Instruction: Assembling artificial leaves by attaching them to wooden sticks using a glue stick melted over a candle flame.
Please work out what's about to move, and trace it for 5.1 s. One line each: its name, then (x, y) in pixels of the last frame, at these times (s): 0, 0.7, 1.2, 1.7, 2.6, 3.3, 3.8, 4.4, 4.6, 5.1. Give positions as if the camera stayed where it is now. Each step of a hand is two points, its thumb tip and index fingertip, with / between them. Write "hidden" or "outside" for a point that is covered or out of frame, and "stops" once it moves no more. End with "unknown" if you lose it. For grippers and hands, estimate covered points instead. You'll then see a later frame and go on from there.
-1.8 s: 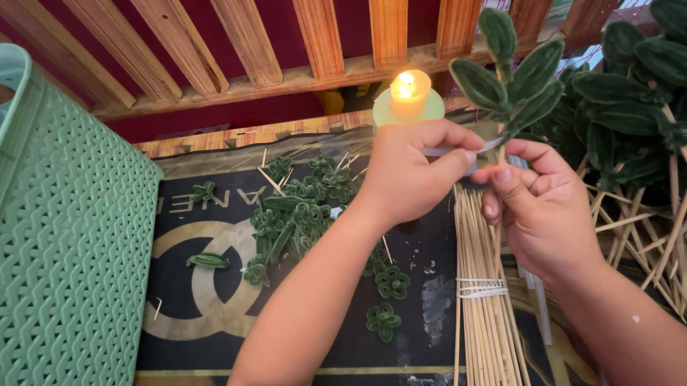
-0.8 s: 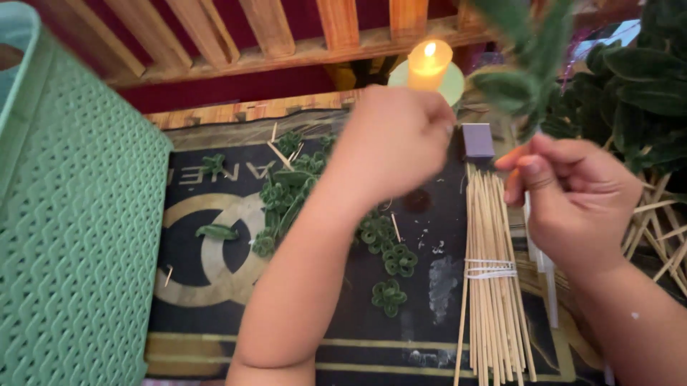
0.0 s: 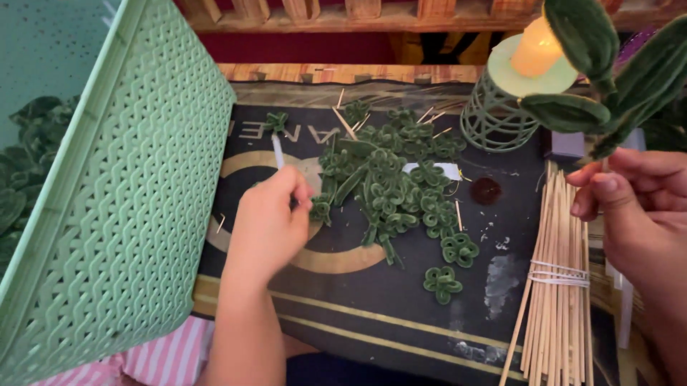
wooden stick with green leaves: (610, 116) (559, 132) (546, 139) (545, 151) (574, 132) (525, 172) (522, 185) (542, 189) stops
short translucent glue stick: (279, 157) (342, 79) (402, 110) (415, 113) (426, 120) (434, 127) (434, 129) (440, 142) (439, 143) (443, 149)
green pipe-cleaner leaf: hidden (400, 136) (489, 167) (451, 259) (446, 199) (501, 186) (512, 190) (507, 203) stops
left hand: (303, 207)/(303, 204) (381, 156)/(359, 153) (451, 169)/(428, 190) (462, 158)/(418, 159) (450, 211)/(416, 191) (488, 192)/(433, 161) (502, 195)/(445, 171) (521, 208)/(458, 182) (522, 209)/(458, 183) (525, 216)/(464, 182)
right hand: (605, 170)/(621, 159) (565, 184)/(559, 158) (556, 190)/(550, 173) (556, 200)/(551, 181) (581, 183)/(580, 166) (540, 218)/(535, 198) (530, 223)/(533, 208) (554, 200)/(552, 217) (553, 201)/(552, 217) (553, 192)/(562, 217)

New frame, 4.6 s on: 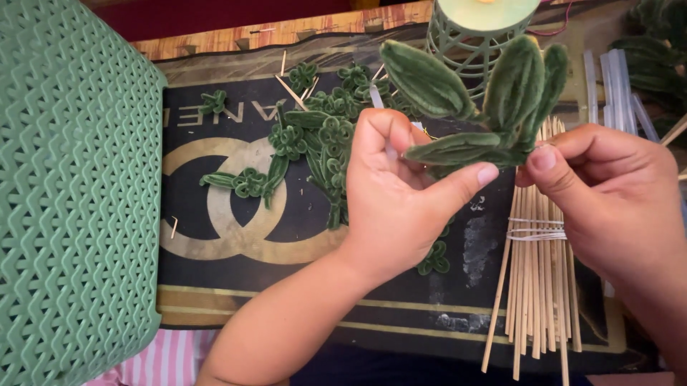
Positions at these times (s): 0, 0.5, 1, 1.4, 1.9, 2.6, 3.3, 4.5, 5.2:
wooden stick with green leaves: (513, 142) (513, 135) (506, 127) (501, 124) (508, 125) (513, 131) (497, 113) (507, 132) (503, 137)
short translucent glue stick: (379, 104) (387, 110) (402, 141) (399, 143) (403, 147) (406, 146) (385, 134) (402, 139) (406, 137)
green pipe-cleaner leaf: (472, 165) (479, 164) (478, 158) (479, 154) (484, 158) (486, 161) (465, 141) (471, 157) (477, 162)
left hand: (486, 172)/(408, 151) (492, 179)/(418, 147) (487, 179)/(419, 139) (485, 175)/(414, 139) (494, 180)/(419, 146) (493, 180)/(422, 144) (470, 157)/(398, 129) (487, 174)/(416, 137) (488, 176)/(421, 138)
right hand: (527, 152)/(528, 171) (527, 140)/(540, 169) (531, 134)/(558, 130) (527, 134)/(538, 121) (537, 132)/(529, 121) (530, 142)/(505, 141) (521, 144)/(545, 128) (513, 145)/(518, 142) (512, 148)/(516, 161)

